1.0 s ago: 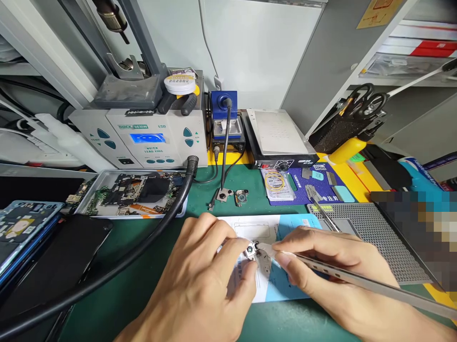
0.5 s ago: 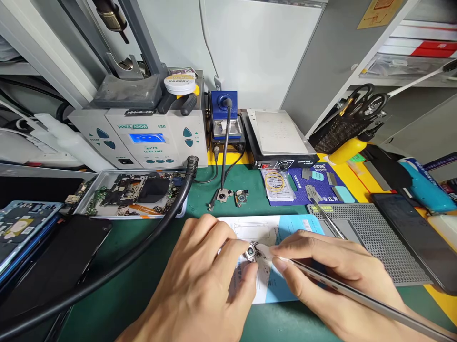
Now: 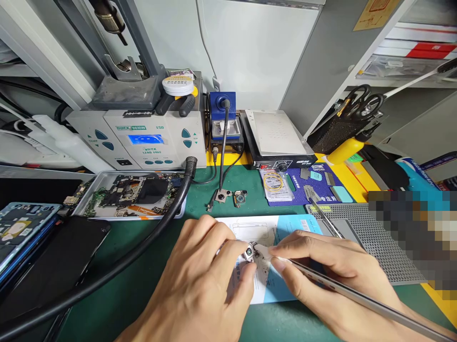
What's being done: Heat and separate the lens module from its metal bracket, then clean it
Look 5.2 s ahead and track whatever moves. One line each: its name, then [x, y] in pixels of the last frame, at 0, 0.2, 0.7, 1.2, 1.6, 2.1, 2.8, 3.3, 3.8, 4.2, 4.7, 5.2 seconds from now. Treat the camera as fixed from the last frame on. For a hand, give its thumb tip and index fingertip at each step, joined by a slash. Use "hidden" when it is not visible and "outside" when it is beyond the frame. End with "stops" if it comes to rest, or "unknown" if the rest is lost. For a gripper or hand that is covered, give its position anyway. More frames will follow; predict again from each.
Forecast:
flat metal tool with white cloth-wrapped tip: [341, 289] [342, 288] [345, 284] [346, 282] [361, 264] [365, 246] [346, 282] [339, 292] [341, 294] [341, 293] [343, 292] [349, 286]
left hand: [241, 259]/[243, 268] [244, 256]/[246, 265] [243, 259]/[245, 267] [243, 257]/[245, 265] [243, 259]/[249, 264] [243, 258]/[250, 258] [243, 264]/[244, 271] [242, 260]/[244, 270] [243, 263]/[245, 273] stops
right hand: [279, 266]/[271, 272] [278, 264]/[271, 272] [280, 266]/[271, 271] [278, 257]/[272, 271] [290, 245]/[293, 260] [299, 234]/[301, 247] [287, 261]/[286, 273] [283, 268]/[275, 273] [284, 269]/[274, 273] [283, 267]/[275, 273] [283, 269]/[273, 272] [286, 260]/[284, 269]

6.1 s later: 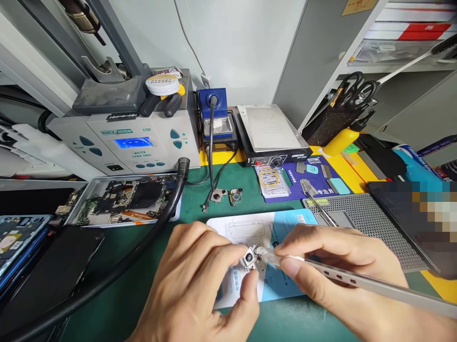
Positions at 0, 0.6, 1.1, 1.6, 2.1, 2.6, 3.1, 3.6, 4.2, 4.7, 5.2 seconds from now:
silver dual-lens camera module: [251, 257] [251, 257] [254, 256] [254, 260] [254, 259] [257, 260] [258, 264] [255, 259] [255, 261] [258, 260] [437, 240]
flat metal tool with white cloth-wrapped tip: [346, 278] [352, 282] [374, 257] [361, 277] [352, 294] [373, 265] [357, 288] [360, 290] [350, 305] [370, 303] hidden
left hand: [242, 266]/[249, 267] [242, 266]/[247, 268] [239, 265]/[252, 261] [241, 269]/[252, 267] [242, 266]/[253, 266] [240, 269]/[256, 268] [240, 269]/[255, 268] [238, 267]/[248, 255] [240, 270]/[254, 259] [246, 269]/[258, 257] unknown
right hand: [283, 258]/[284, 269] [283, 260]/[281, 272] [301, 239]/[307, 258] [290, 255]/[294, 270] [289, 267]/[289, 280] [301, 246]/[306, 259] [292, 267]/[295, 279] [292, 271]/[294, 284] [292, 288]/[288, 287] [294, 277]/[294, 293] unknown

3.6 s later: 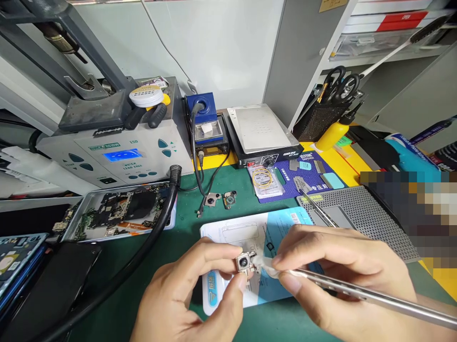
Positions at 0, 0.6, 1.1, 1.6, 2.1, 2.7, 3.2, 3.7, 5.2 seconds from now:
silver dual-lens camera module: [247, 262] [247, 264] [249, 263] [400, 238] hidden hidden hidden hidden hidden
flat metal tool with white cloth-wrapped tip: [346, 288] [338, 303] [357, 301] hidden hidden hidden hidden hidden hidden
left hand: [231, 272]/[239, 259] [233, 275]/[245, 263] [237, 273]/[249, 260] unknown
right hand: [282, 272]/[282, 286] [284, 289]/[277, 290] [284, 278]/[282, 295] unknown

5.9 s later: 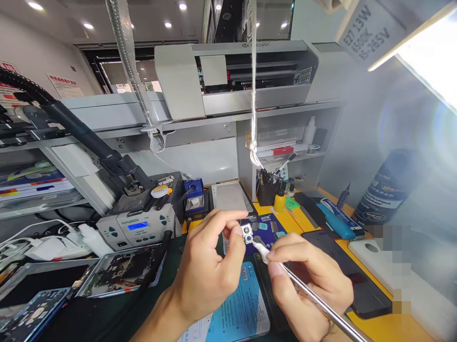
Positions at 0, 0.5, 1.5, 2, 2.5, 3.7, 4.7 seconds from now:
silver dual-lens camera module: [248, 234] [251, 237] [252, 235] [250, 236] [251, 237] [251, 238] [232, 234]
flat metal tool with white cloth-wrapped tip: [303, 287] [304, 286] [309, 287] [305, 286] [306, 287] [306, 287] [295, 258]
left hand: [237, 231]/[248, 220] [241, 236]/[252, 222] [241, 234]/[253, 221] [241, 235]/[251, 221] [241, 237]/[253, 222] [241, 237]/[253, 221] [230, 238]/[229, 226]
right hand: [273, 265]/[271, 267] [269, 261]/[266, 262] [273, 262]/[271, 263] [272, 260]/[269, 262] [272, 259]/[267, 262] [271, 258]/[268, 262] [257, 240]/[257, 253]

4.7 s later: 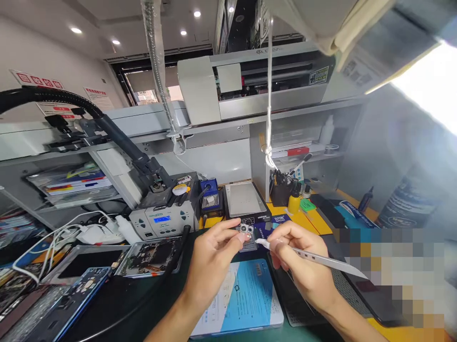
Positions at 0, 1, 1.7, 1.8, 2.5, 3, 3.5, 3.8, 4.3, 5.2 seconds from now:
silver dual-lens camera module: [246, 230] [232, 261] [232, 263] [233, 262] [232, 260] [233, 263] stops
flat metal tool with white cloth-wrapped tip: [308, 256] [286, 286] [281, 291] [281, 289] [286, 287] [286, 292] [296, 285] [296, 279] [289, 285] [289, 287]
left hand: [245, 234]/[243, 223] [231, 272]/[233, 258] [231, 273]/[232, 259] [231, 273]/[232, 259] [231, 270]/[233, 258] [232, 272]/[233, 260] [232, 272]/[233, 261] [232, 272]/[234, 261] [233, 274]/[235, 262] [235, 272]/[235, 265]
right hand: [271, 237]/[271, 249] [254, 264]/[251, 271] [249, 268]/[244, 275] [249, 268]/[244, 275] [253, 265]/[251, 274] [252, 268]/[249, 276] [259, 263]/[257, 271] [259, 260]/[258, 270] [251, 265]/[251, 274] [253, 265]/[252, 273]

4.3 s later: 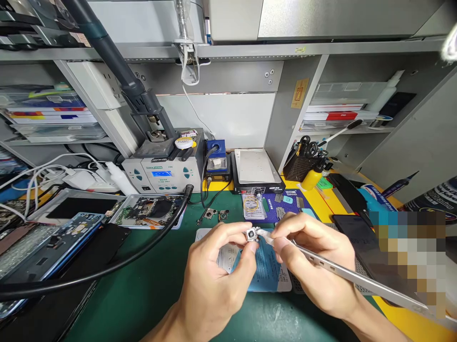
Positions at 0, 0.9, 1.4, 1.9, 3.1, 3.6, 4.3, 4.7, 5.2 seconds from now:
silver dual-lens camera module: [253, 234] [254, 233] [254, 232] [254, 232] [254, 231] [255, 232] [254, 231] [249, 227] [234, 219]
flat metal tool with white cloth-wrapped tip: [339, 271] [339, 274] [347, 267] [340, 269] [334, 274] [335, 274] [333, 277] [357, 240] [329, 192]
left hand: [251, 244]/[255, 231] [254, 242]/[255, 234] [253, 242]/[255, 232] [253, 242]/[256, 231] [253, 242]/[255, 231] [252, 242]/[254, 232] [252, 241]/[254, 231] [249, 233]/[248, 227] [231, 223]/[236, 214]
right hand: [277, 238]/[279, 248] [280, 238]/[282, 248] [286, 231]/[287, 242] [279, 234]/[281, 247] [279, 238]/[278, 248] [279, 240]/[279, 248] [280, 238]/[276, 246] [290, 211]/[292, 217] [299, 188]/[293, 203]

